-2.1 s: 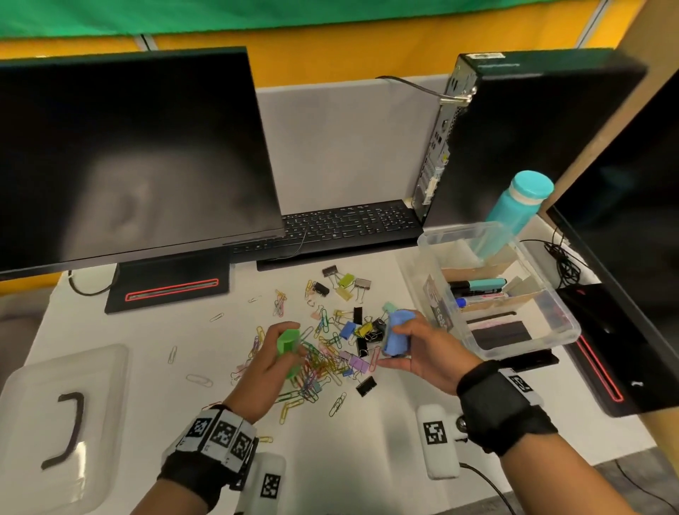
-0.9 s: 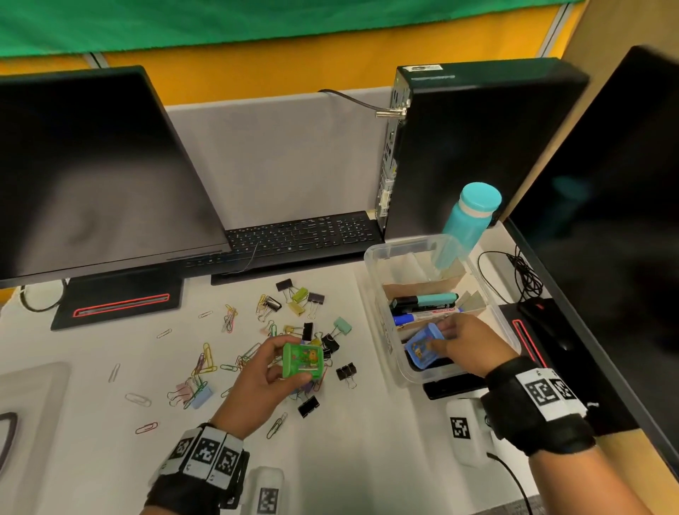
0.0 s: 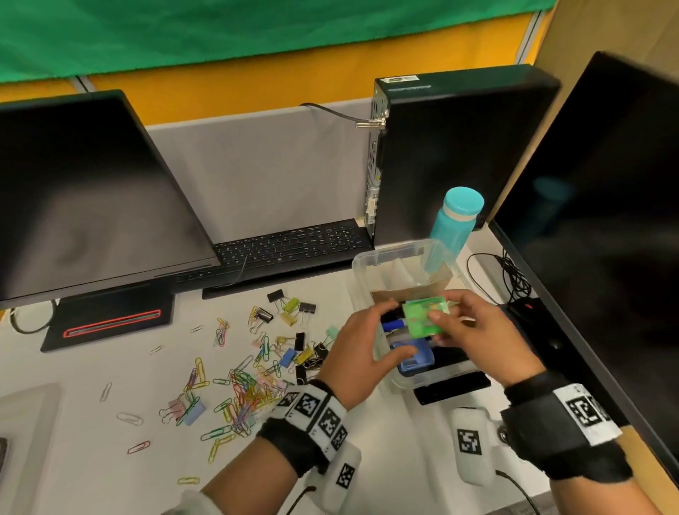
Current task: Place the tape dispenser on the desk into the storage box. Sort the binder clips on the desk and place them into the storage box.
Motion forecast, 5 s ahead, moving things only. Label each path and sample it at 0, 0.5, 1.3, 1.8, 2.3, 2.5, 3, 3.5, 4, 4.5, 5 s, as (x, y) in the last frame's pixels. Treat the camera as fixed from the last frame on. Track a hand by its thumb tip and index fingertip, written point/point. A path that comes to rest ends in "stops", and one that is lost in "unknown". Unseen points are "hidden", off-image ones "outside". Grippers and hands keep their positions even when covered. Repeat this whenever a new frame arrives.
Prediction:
green tape dispenser: (426, 316) (446, 345) stops
yellow binder clip bunched with other clips: (304, 356) (304, 356) (304, 356) (306, 348) (308, 339) (316, 340) (294, 367) (234, 406) (250, 397) (268, 394) (282, 408)
pale blue binder clip: (193, 413) (193, 413) (183, 416) (177, 418) (183, 403) (175, 392) (180, 398) (194, 386) (216, 386) (237, 385) hidden
left hand: (414, 348)/(399, 302) (403, 357)/(396, 313) (234, 408)/(246, 372) (190, 411)/(202, 393) (195, 412)/(194, 390) (190, 404)/(182, 384) (197, 407)/(195, 383) (207, 409)/(205, 371) (199, 409)/(196, 367) (195, 425)/(195, 374) (179, 422)/(171, 403)
right hand: (433, 314)/(433, 300) (461, 332)/(467, 324) (328, 352)/(323, 347) (298, 363)/(295, 351) (315, 332)/(308, 331) (326, 331)/(313, 328) (280, 342)/(283, 359) (209, 381)/(222, 396) (226, 374)/(234, 388) (259, 374)/(251, 383) (267, 375)/(269, 392)

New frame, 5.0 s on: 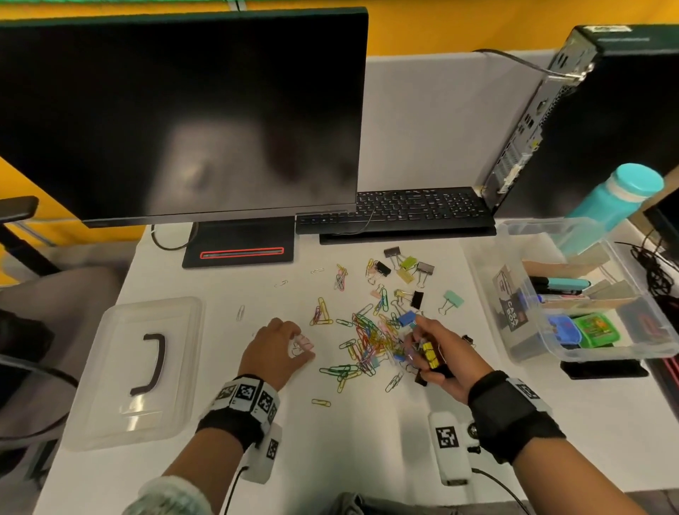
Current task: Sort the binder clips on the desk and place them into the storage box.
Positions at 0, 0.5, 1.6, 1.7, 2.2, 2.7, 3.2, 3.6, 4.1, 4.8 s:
yellow binder clip bunched with other clips: (430, 355) hidden (533, 373) (544, 371) (595, 251) (542, 330) (516, 337) (579, 217) hidden hidden
purple binder clip: (416, 353) (416, 353) (421, 357) (418, 356) (429, 344) (419, 305) (422, 296) (434, 297) (431, 298) hidden
black binder clip: (421, 378) (423, 375) (487, 326) (494, 324) (495, 309) (496, 294) (491, 306) hidden hidden hidden
left hand: (312, 351)/(301, 332) (321, 349)/(321, 325) (420, 366)/(429, 344) (421, 363)/(425, 345) (432, 344)/(418, 342) (401, 305)/(407, 309) (402, 293)/(406, 303) (412, 294)/(410, 307) (411, 289)/(415, 293) (540, 256)/(534, 242)
right hand: (415, 322)/(417, 338) (430, 372)/(434, 365) (492, 335)/(493, 331) (499, 333)/(500, 329) (568, 256)/(575, 254) (510, 301)/(496, 290) (476, 301)/(470, 313) (573, 182)/(566, 192) (541, 230)/(541, 224) (609, 308)/(622, 288)

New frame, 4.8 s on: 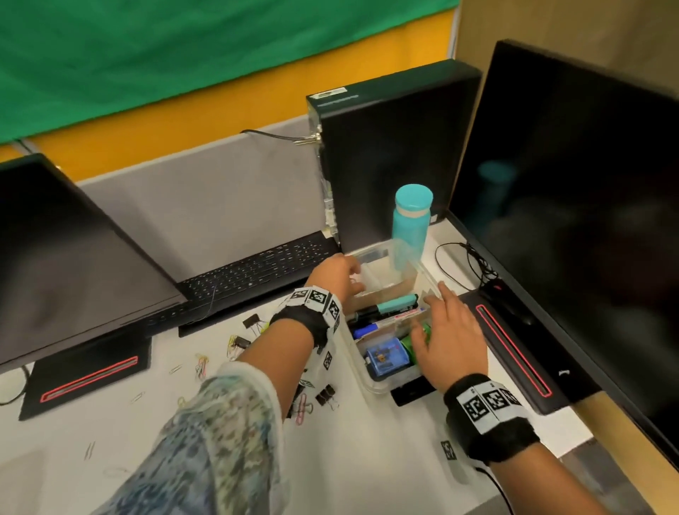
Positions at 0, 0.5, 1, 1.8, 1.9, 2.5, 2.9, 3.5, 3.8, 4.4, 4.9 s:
mint green binder clip: (313, 351) (313, 351) (313, 351) (313, 351) (313, 351) (310, 347) (305, 372) hidden hidden hidden hidden
blue binder clip: (268, 389) (268, 389) (268, 389) (268, 389) (268, 389) (260, 390) (255, 391) (233, 392) (242, 400) (352, 276) (345, 285)
black binder clip: (325, 395) (325, 395) (323, 396) (300, 395) (294, 399) hidden hidden hidden hidden hidden hidden
left hand: (363, 288)/(358, 275) (280, 349)/(290, 342) (283, 414)/(291, 401) (232, 404)/(243, 398) (238, 397)/(249, 392) (259, 400)/(271, 384) (262, 398)/(260, 381) (236, 391)/(238, 387) (247, 402)/(250, 396) (361, 280)/(346, 272) (337, 304)/(340, 282)
right hand: (416, 323)/(426, 298) (374, 339)/(371, 308) (329, 409)/(323, 393) (288, 404)/(305, 387) (293, 391)/(301, 388) (303, 356)/(313, 331) (298, 381)/(307, 363) (332, 279)/(344, 278) (338, 268)/(351, 266) (394, 332)/(421, 299) (395, 336)/(418, 303)

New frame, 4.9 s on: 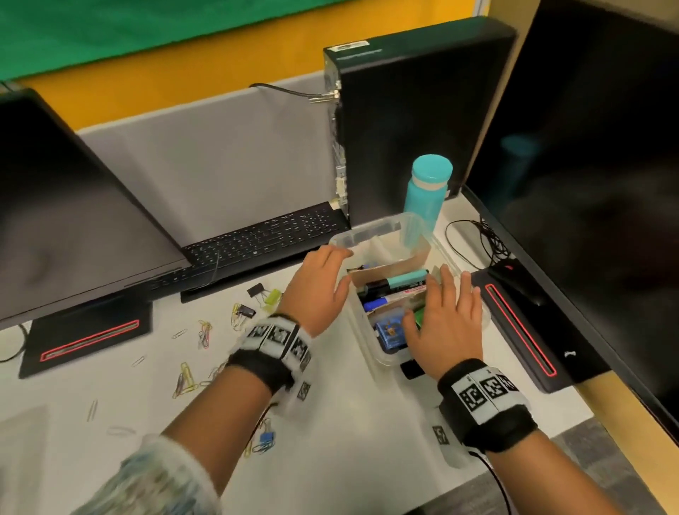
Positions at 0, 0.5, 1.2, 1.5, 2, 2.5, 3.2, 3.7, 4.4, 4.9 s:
lime green binder clip: (273, 297) (273, 297) (294, 320) (305, 325) (320, 307) (372, 246) (359, 263) stops
black binder clip: (246, 311) (246, 311) (249, 326) (225, 317) hidden hidden hidden hidden hidden hidden
black binder clip: (256, 290) (256, 290) (256, 290) (256, 290) (301, 301) (295, 306) (332, 272) hidden hidden hidden
left hand: (350, 275)/(353, 253) (230, 349)/(231, 327) (252, 323)/(251, 316) (234, 312)/(235, 307) (305, 307)/(300, 287) (295, 311)/(290, 299) (335, 279)/(335, 265) (368, 247)/(373, 230) (258, 368)/(289, 342) (274, 366)/(286, 348)
right hand: (407, 309)/(431, 278) (277, 321)/(273, 293) (296, 328)/(286, 323) (292, 335)/(289, 324) (300, 315)/(300, 301) (362, 257)/(359, 245) (416, 296)/(448, 266) (416, 294)/(443, 266) (312, 354)/(301, 317) (326, 364)/(317, 349)

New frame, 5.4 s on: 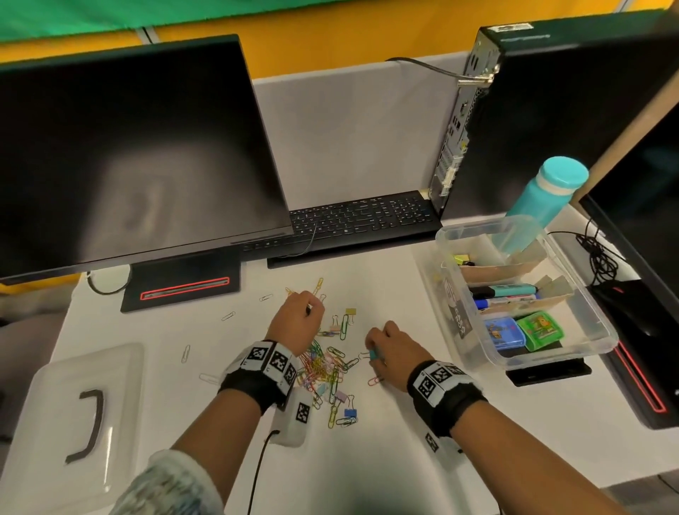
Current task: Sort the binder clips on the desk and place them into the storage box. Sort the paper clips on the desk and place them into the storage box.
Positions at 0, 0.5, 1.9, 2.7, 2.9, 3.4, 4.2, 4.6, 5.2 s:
small teal binder clip: (373, 354) (456, 269) hidden hidden hidden hidden hidden hidden hidden
small blue binder clip: (350, 413) (350, 413) (350, 413) (350, 413) (350, 413) (350, 413) (350, 413) (352, 412) (371, 377)
left hand: (318, 303)/(320, 308) (364, 306)/(340, 295) (477, 255)/(477, 234) (289, 340)/(299, 331) (288, 353)/(295, 338) (302, 328)/(318, 317) (295, 339)/(290, 331) (301, 385)/(311, 389) (272, 375)/(279, 383)
right hand: (371, 358)/(370, 344) (455, 271)/(455, 264) (534, 303)/(556, 278) (447, 314)/(444, 287) (383, 336)/(370, 325) (350, 336)/(332, 332) (382, 362)/(358, 360) (358, 422)/(345, 413) (367, 378)/(365, 379)

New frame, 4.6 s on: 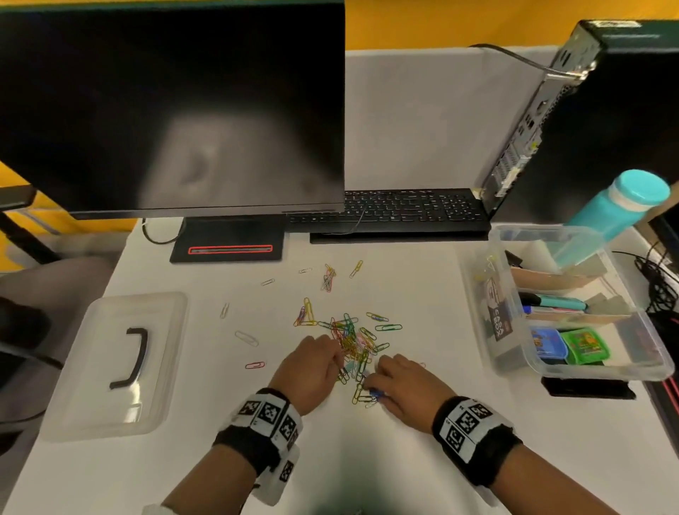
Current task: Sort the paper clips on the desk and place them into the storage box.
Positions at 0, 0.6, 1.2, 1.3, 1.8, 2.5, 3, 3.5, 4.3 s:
small blue binder clip: (377, 393) (399, 363) hidden hidden hidden hidden hidden hidden hidden
small grey-blue binder clip: hidden (326, 356) (329, 356) (330, 358) (324, 351) (374, 351) (457, 301) hidden hidden
left hand: (333, 358)/(341, 363) (306, 343)/(311, 352) (339, 354)/(326, 347) (339, 355)/(326, 350) (332, 352)/(323, 346) (380, 359)/(373, 350) (462, 307)/(453, 295) (532, 252)/(526, 241) (329, 340)/(332, 322)
right hand: (383, 403)/(370, 393) (397, 363)/(393, 364) (379, 375)/(372, 365) (367, 380)/(364, 362) (373, 366)/(380, 361) (512, 253)/(502, 238) (596, 310)/(622, 290) (589, 312)/(631, 288) (439, 356)/(435, 326)

